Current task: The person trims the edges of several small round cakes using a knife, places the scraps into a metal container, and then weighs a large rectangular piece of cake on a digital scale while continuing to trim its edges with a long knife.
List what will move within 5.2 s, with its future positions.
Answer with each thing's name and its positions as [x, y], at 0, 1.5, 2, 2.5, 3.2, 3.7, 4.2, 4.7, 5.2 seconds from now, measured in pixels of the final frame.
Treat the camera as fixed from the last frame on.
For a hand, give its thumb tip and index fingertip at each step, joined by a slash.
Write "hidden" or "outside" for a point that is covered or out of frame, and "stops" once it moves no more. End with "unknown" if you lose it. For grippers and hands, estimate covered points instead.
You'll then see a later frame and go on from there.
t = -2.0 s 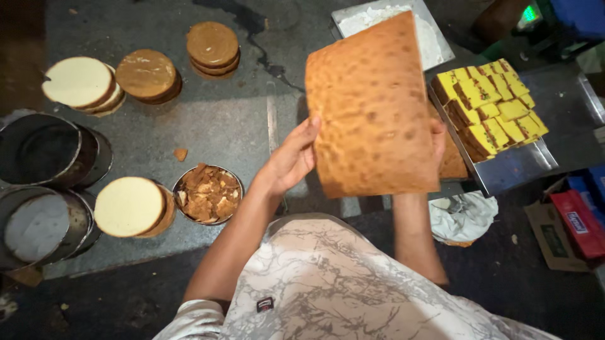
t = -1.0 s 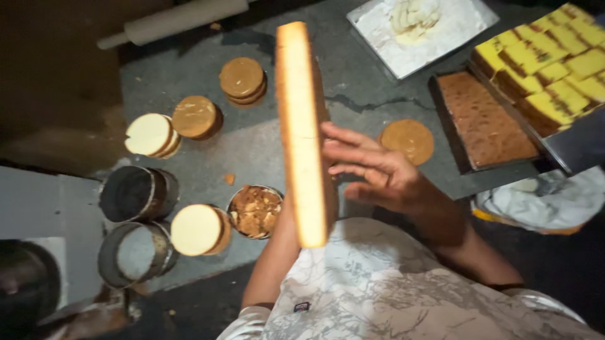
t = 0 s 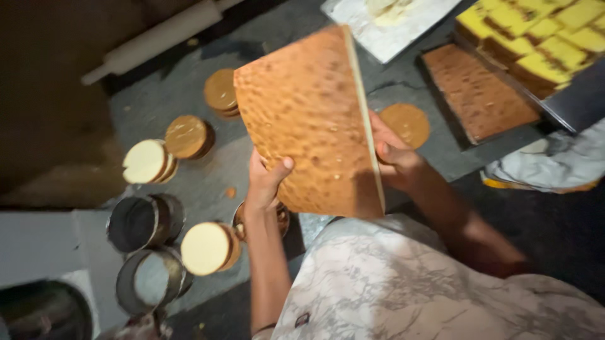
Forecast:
left hand: [291, 159]/[282, 128] [347, 183]/[333, 159] [348, 176]/[333, 158] [346, 178]/[331, 159] [330, 183]/[305, 161] stops

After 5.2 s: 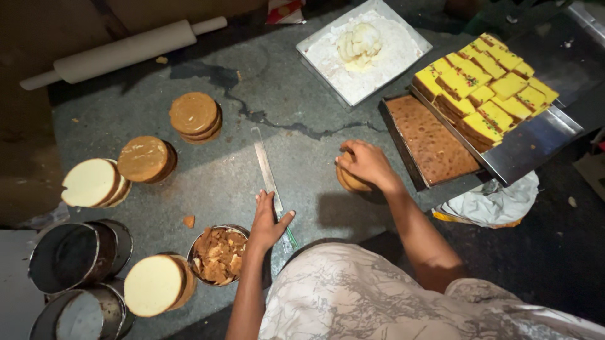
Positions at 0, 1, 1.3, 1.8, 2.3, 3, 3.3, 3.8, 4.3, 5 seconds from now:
long knife with green handle: [269, 183] [269, 183] [269, 183] [269, 183] [269, 183] [269, 183] [269, 183] [269, 183] [287, 183] [287, 158]
left hand: [292, 214]/[271, 192] [292, 212]/[270, 190] [292, 214]/[270, 191] [293, 214]/[271, 191] [293, 213]/[270, 191] [293, 214]/[271, 191] [293, 215]/[271, 192] [293, 210]/[269, 193] [287, 215]/[262, 202] [301, 227]/[274, 203]
right hand: [338, 160]/[343, 148] [337, 162]/[343, 152] [336, 163]/[342, 153] [336, 162]/[342, 153] [335, 162]/[341, 152] [334, 161]/[341, 152] [335, 161]/[342, 151] [311, 204]/[312, 190] [293, 213]/[294, 182] [297, 175]/[298, 176]

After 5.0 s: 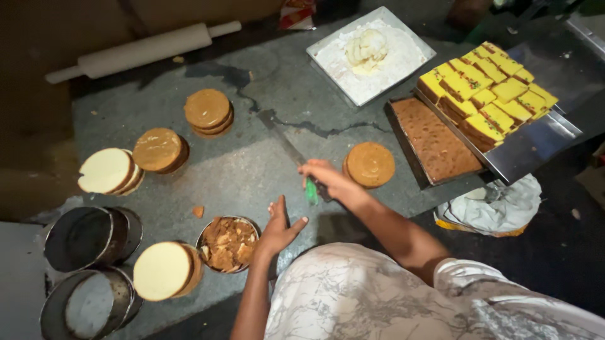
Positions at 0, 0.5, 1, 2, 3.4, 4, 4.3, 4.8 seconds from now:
long knife with green handle: [293, 155] [419, 170] outside outside outside outside outside outside
left hand: [305, 220]/[279, 198] [315, 231]/[290, 202] [370, 252]/[346, 229] [405, 236]/[376, 220] outside/[581, 316] outside outside outside
right hand: [302, 171]/[303, 172] [462, 159]/[466, 164] [603, 194]/outside [593, 132]/[583, 137] outside outside outside outside

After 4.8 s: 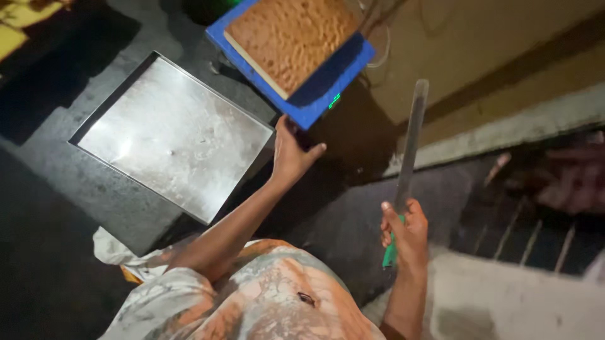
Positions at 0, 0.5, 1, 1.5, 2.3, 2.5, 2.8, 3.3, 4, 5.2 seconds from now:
long knife with green handle: [408, 168] [401, 43] [378, 22] outside [370, 9] [370, 11] [400, 2] [409, 37] [417, 49] [419, 48]
left hand: [321, 146]/[285, 114] [327, 116]/[273, 107] [305, 74]/[282, 67] [284, 57]/[261, 49] [315, 39]/outside [308, 52]/[280, 12] [305, 47]/[277, 4] [363, 126]/[332, 114] [361, 135]/[334, 106] [366, 129]/[335, 103]
right hand: [383, 205]/[394, 200] [413, 79]/[407, 74] [398, 60]/[394, 36] [393, 34]/[391, 6] [381, 38]/[376, 10] [381, 39]/[376, 12] [406, 28]/[404, 2] [424, 65]/[422, 41] [432, 81]/[430, 58] [435, 79]/[433, 55]

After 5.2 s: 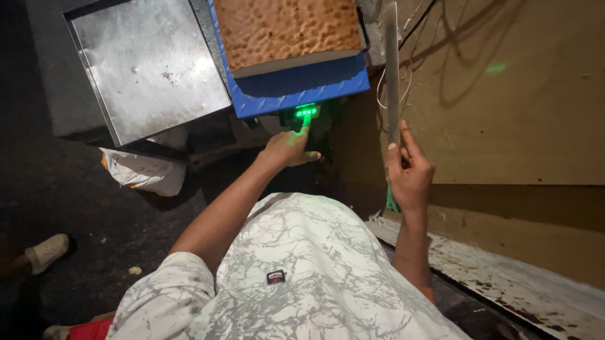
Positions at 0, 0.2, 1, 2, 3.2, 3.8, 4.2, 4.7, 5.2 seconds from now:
long knife with green handle: [393, 104] [392, 104] [344, 42] [357, 39] [347, 34] [345, 35] [340, 36] [333, 35] [332, 29]
left hand: [318, 158]/[306, 115] [321, 160]/[309, 114] [331, 40]/outside [335, 44]/outside [320, 53]/outside [309, 48]/outside [311, 51]/outside [311, 37]/outside [316, 32]/outside
right hand: [392, 147]/[406, 120] [393, 145]/[404, 118] [346, 87]/[349, 58] [357, 85]/[359, 55] [349, 82]/[352, 50] [347, 79]/[350, 47] [342, 80]/[344, 47] [336, 81]/[338, 49] [335, 81]/[337, 46]

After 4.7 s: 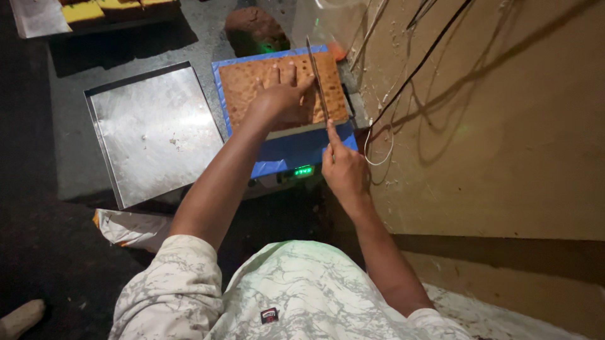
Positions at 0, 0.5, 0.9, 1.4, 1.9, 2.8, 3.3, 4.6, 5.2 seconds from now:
long knife with green handle: [325, 110] [324, 105] [324, 102] [326, 104] [327, 112] [325, 109] [332, 144] [381, 149] [355, 141]
right hand: [329, 147]/[330, 120] [329, 146]/[329, 119] [329, 144]/[329, 115] [333, 145]/[333, 117] [332, 146]/[332, 119] [331, 143]/[329, 115] [334, 174]/[334, 146] [375, 186]/[385, 165] [358, 183]/[366, 160]

